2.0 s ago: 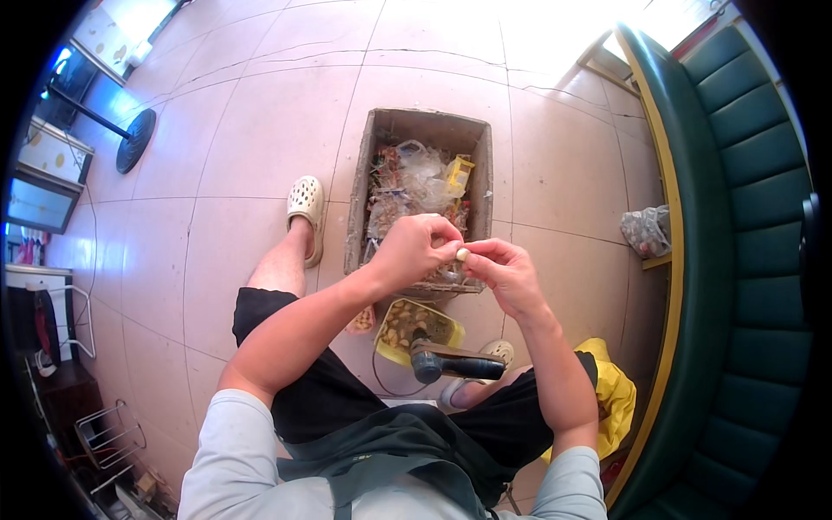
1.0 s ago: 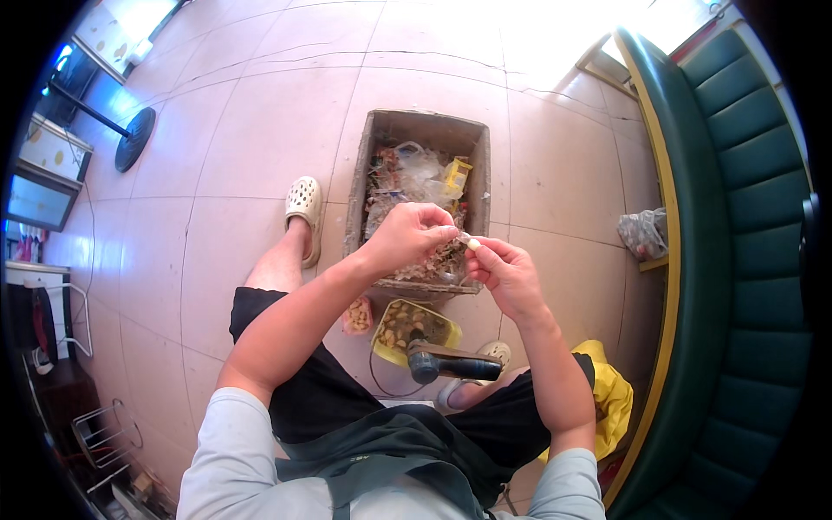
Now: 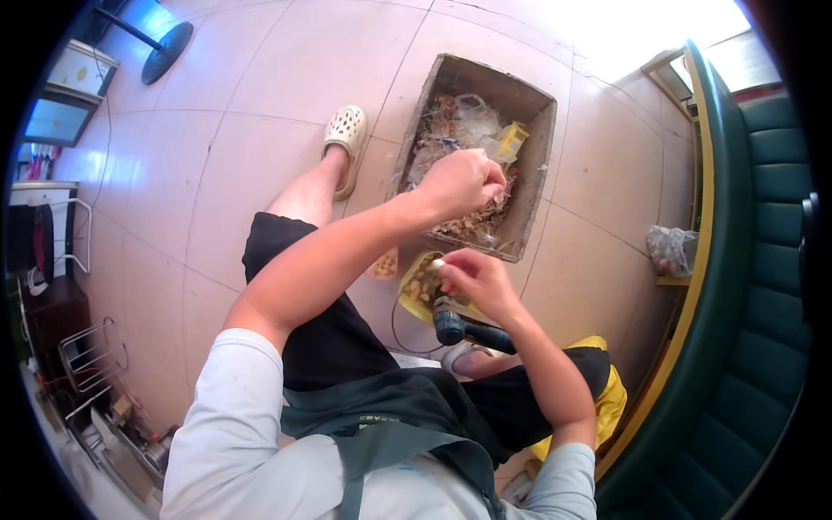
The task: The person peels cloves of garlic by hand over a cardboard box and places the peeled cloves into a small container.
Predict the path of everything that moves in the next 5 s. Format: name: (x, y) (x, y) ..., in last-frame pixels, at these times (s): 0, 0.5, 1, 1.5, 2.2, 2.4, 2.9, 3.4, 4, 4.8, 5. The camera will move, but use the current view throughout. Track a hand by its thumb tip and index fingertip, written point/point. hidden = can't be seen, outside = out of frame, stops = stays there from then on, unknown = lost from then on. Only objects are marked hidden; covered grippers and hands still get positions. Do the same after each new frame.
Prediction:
garlic clove: hidden hidden (504, 198) (535, 209) (532, 212) (531, 214) (528, 213) (529, 218) (533, 216) (525, 216) (524, 221)
left hand: (496, 188)/(496, 185) (501, 186)/(500, 192) (509, 215)/(527, 195) (526, 210)/(529, 200) (526, 213)/(529, 204) (528, 213)/(536, 204) (523, 212)/(525, 204) (523, 215)/(525, 208) (527, 217)/(524, 210) (512, 215)/(517, 208) (514, 217)/(517, 210)
right hand: (443, 267)/(441, 265) (425, 262)/(425, 249) (510, 224)/(519, 204) (542, 215)/(538, 201) (534, 220)/(533, 201) (542, 220)/(531, 204) (539, 217)/(526, 209) (528, 225)/(528, 214) (530, 227)/(533, 214) (531, 221)/(522, 213) (525, 224)/(520, 215)

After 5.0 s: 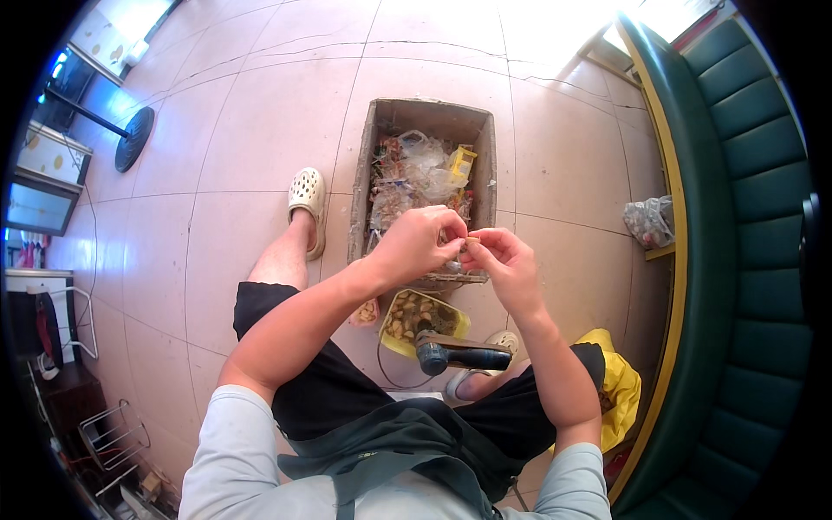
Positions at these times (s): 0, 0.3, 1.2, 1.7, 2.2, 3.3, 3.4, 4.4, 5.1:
left hand: (460, 241)/(462, 233) (459, 247)/(464, 241) (454, 252)/(457, 248) (452, 260)/(450, 256) (462, 264)/(452, 259) (466, 249)/(468, 238) (466, 251)/(467, 240) (466, 244)/(466, 237) (470, 256)/(467, 239)
right hand: (473, 244)/(469, 236) (467, 251)/(468, 243) (468, 251)/(468, 240) (467, 259)/(468, 247) (467, 263)/(472, 252) (478, 255)/(477, 241) (478, 255)/(478, 242) (492, 251)/(488, 234) (493, 248)/(490, 236)

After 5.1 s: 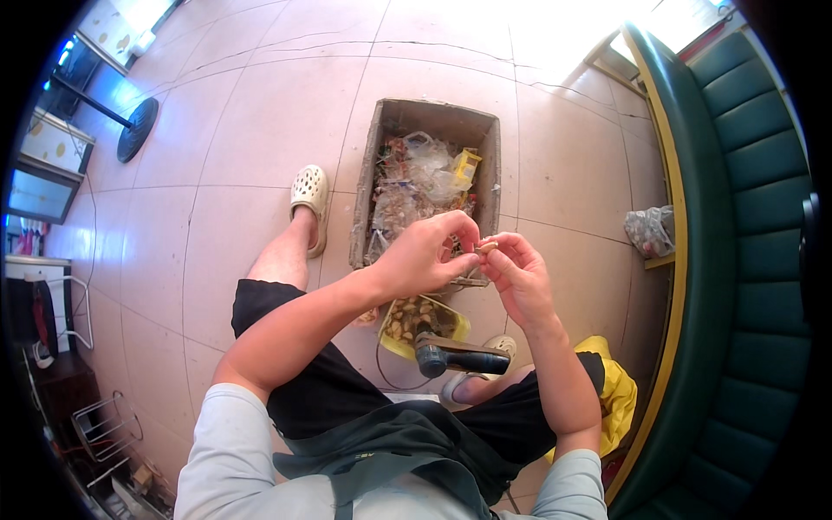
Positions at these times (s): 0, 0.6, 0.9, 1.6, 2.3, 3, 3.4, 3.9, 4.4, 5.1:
garlic clove: (486, 247) (482, 253) (481, 256) (484, 253) (482, 245) (475, 249) (475, 250) (475, 250) (476, 257) (473, 258)
left hand: (474, 260)/(471, 242) (468, 254)/(470, 248) (469, 254)/(470, 248) (469, 257)/(470, 251) (461, 244)/(467, 231) (462, 253)/(460, 245) (469, 253)/(468, 250) (467, 255)/(464, 254) (467, 255)/(461, 254) (462, 260)/(460, 261)
right hand: (497, 252)/(494, 240) (482, 266)/(488, 249) (481, 268)/(486, 252) (483, 265)/(491, 251) (488, 254)/(489, 240) (487, 251)/(475, 247) (479, 257)/(477, 245) (477, 258)/(474, 249) (476, 268)/(477, 253) (473, 271)/(478, 258)

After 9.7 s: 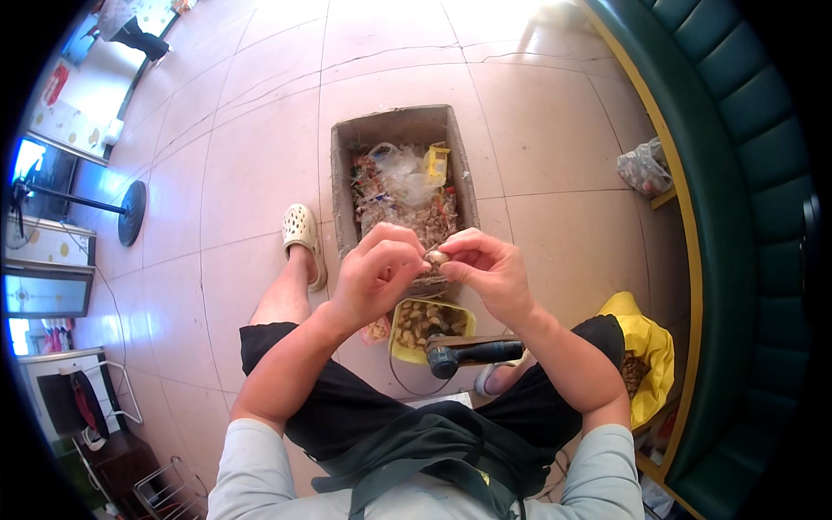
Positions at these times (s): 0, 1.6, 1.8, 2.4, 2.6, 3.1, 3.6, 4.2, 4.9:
garlic clove: (437, 257) (438, 259) (449, 239) (448, 247) (452, 270) hidden hidden (457, 241) (444, 253)
left hand: (421, 266)/(415, 260) (426, 265)/(427, 259) (426, 257)/(426, 254) (427, 257)/(431, 249) (428, 250)/(431, 247) (444, 268)/(444, 260) (444, 269)/(444, 262) (432, 252)/(426, 238) (434, 255)/(431, 247)
right hand: (445, 271)/(442, 251) (445, 267)/(440, 256) (458, 245)/(448, 237) (454, 251)/(446, 241) (458, 271)/(452, 261) outside outside (459, 254)/(462, 235) (451, 261)/(455, 251)

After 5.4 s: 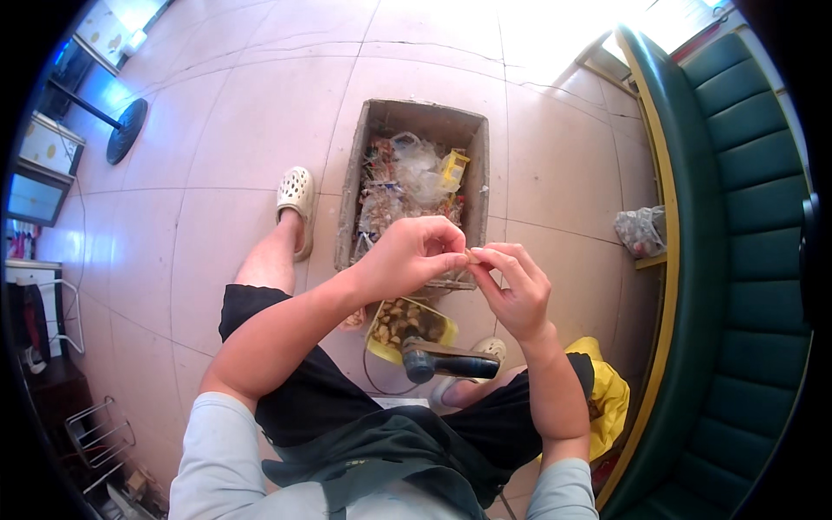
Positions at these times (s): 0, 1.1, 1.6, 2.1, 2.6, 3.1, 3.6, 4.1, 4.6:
left hand: (462, 263)/(460, 258) (449, 254)/(449, 247) (449, 246)/(451, 239) (454, 248)/(457, 242) (442, 229)/(441, 227) (453, 248)/(461, 232) (450, 247)/(450, 239) (453, 244)/(451, 239) (462, 256)/(461, 251)
right hand: (474, 264)/(481, 250) (468, 257)/(466, 244) (474, 251)/(472, 241) (474, 250)/(468, 239) (468, 255)/(462, 241) (476, 251)/(472, 243) stops

